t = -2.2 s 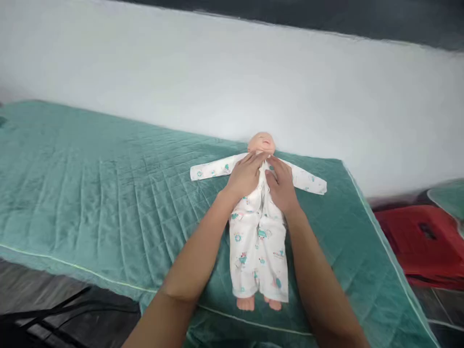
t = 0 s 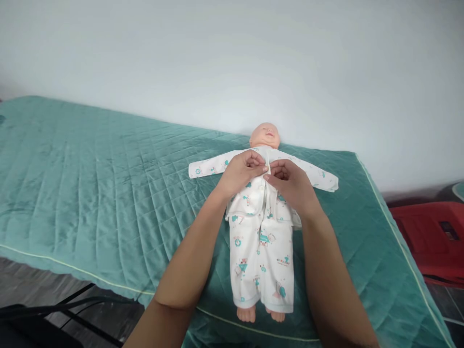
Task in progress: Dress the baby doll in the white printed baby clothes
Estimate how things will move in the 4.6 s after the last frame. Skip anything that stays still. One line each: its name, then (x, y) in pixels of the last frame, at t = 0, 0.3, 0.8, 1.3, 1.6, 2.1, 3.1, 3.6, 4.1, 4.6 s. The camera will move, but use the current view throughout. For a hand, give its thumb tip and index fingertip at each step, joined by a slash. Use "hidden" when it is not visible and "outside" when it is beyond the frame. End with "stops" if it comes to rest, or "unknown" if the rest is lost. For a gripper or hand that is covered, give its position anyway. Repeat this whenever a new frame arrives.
left hand: (271, 169)/(264, 166) (270, 169)/(265, 166) (271, 170)/(269, 162) (271, 169)/(262, 163) (267, 168)/(263, 166) (267, 172)/(271, 169) (262, 166)/(270, 166) (261, 168)/(271, 171) (267, 168)/(270, 169) (262, 193)/(262, 192)
right hand: (265, 176)/(269, 168) (263, 177)/(268, 168) (262, 178)/(263, 166) (262, 178)/(264, 165) (262, 179)/(264, 165) (264, 177)/(265, 164) (268, 190)/(280, 200) (265, 189)/(279, 201) (262, 188)/(273, 200) (266, 186)/(272, 198)

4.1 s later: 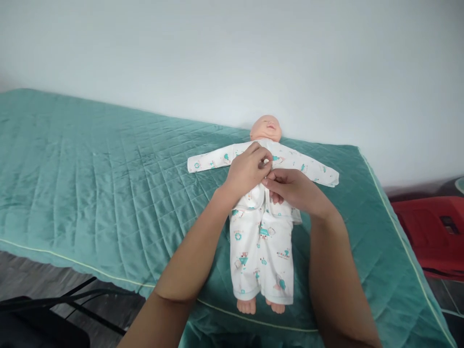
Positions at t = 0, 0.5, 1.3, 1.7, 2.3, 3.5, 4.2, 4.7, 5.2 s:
left hand: (268, 162)/(271, 162) (263, 187)/(262, 186) (272, 186)/(267, 187) (270, 185)/(266, 188) (261, 189)/(267, 189) (260, 191)/(267, 185) (267, 190)/(260, 198) (230, 210)/(234, 205) (227, 225)/(232, 224)
right hand: (263, 182)/(274, 194) (267, 179)/(273, 192) (270, 180)/(271, 195) (278, 176)/(274, 183) (276, 176)/(272, 184) (271, 180)/(272, 180) (272, 178)/(273, 179) (250, 218)/(242, 213) (258, 219)/(248, 218)

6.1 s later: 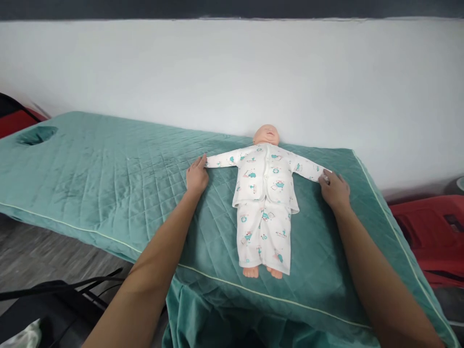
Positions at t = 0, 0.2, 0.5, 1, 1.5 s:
left hand: (203, 168)/(206, 155) (200, 166)/(203, 155) (202, 172)/(204, 161) (238, 261)/(243, 248) (232, 270)/(236, 270)
right hand: (323, 178)/(325, 171) (325, 180)/(323, 172) (324, 183)/(324, 178) (266, 272)/(261, 263) (266, 278)/(261, 279)

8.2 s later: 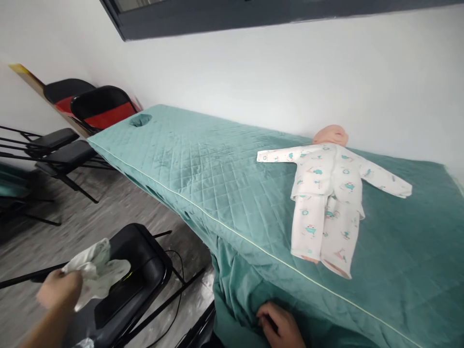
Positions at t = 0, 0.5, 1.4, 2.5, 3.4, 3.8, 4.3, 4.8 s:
right hand: (265, 319)/(257, 323) (251, 292)/(255, 238) (437, 261)/outside outside (337, 151)/(337, 146) (336, 151)/(333, 146) (336, 152)/(337, 146) (337, 151)/(339, 145)

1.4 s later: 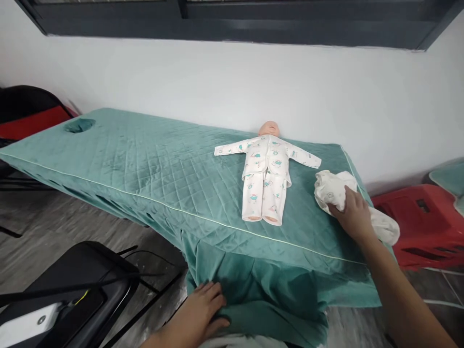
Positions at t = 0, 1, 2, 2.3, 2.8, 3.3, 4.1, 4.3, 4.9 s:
left hand: (228, 322)/(224, 313) (227, 278)/(224, 290) (266, 137)/(269, 135) (266, 137)/(271, 133) (267, 138)/(270, 134) (267, 139)/(272, 136) (266, 138)/(271, 135) (265, 137)/(271, 134) (266, 143)/(271, 144)
right hand: (329, 202)/(344, 186) (296, 296)/(293, 299) (270, 139)/(270, 136) (268, 139)/(267, 136) (268, 140)/(270, 136) (269, 139)/(271, 135) (268, 138)/(268, 135) (269, 139)/(270, 138) (272, 142)/(271, 139)

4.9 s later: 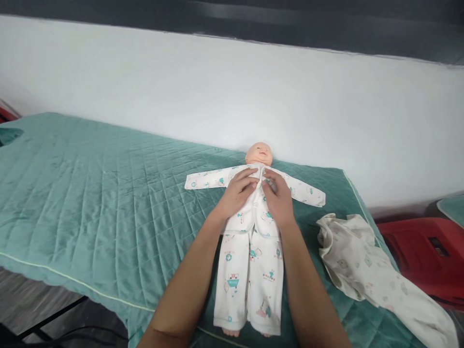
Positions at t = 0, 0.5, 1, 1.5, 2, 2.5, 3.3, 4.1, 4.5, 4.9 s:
white printed baby shirt: (257, 199) (255, 199) (255, 200) (256, 199) (256, 200) (256, 199) (256, 198) (257, 199) (255, 190) (254, 190)
left hand: (256, 183)/(263, 184) (256, 184)/(262, 184) (257, 186)/(259, 185) (258, 184)/(256, 189) (255, 208)/(258, 206) (254, 208)/(258, 206) (255, 208)/(258, 205) (258, 207)/(255, 206) (238, 173)/(235, 171) (225, 172)/(223, 174)
right hand: (265, 183)/(263, 177) (267, 192)/(260, 187) (264, 193)/(258, 187) (266, 193)/(265, 189) (260, 203)/(263, 196) (258, 205)/(262, 197) (258, 204)/(262, 197) (262, 198)/(268, 198) (277, 187)/(281, 186) (288, 190)/(288, 190)

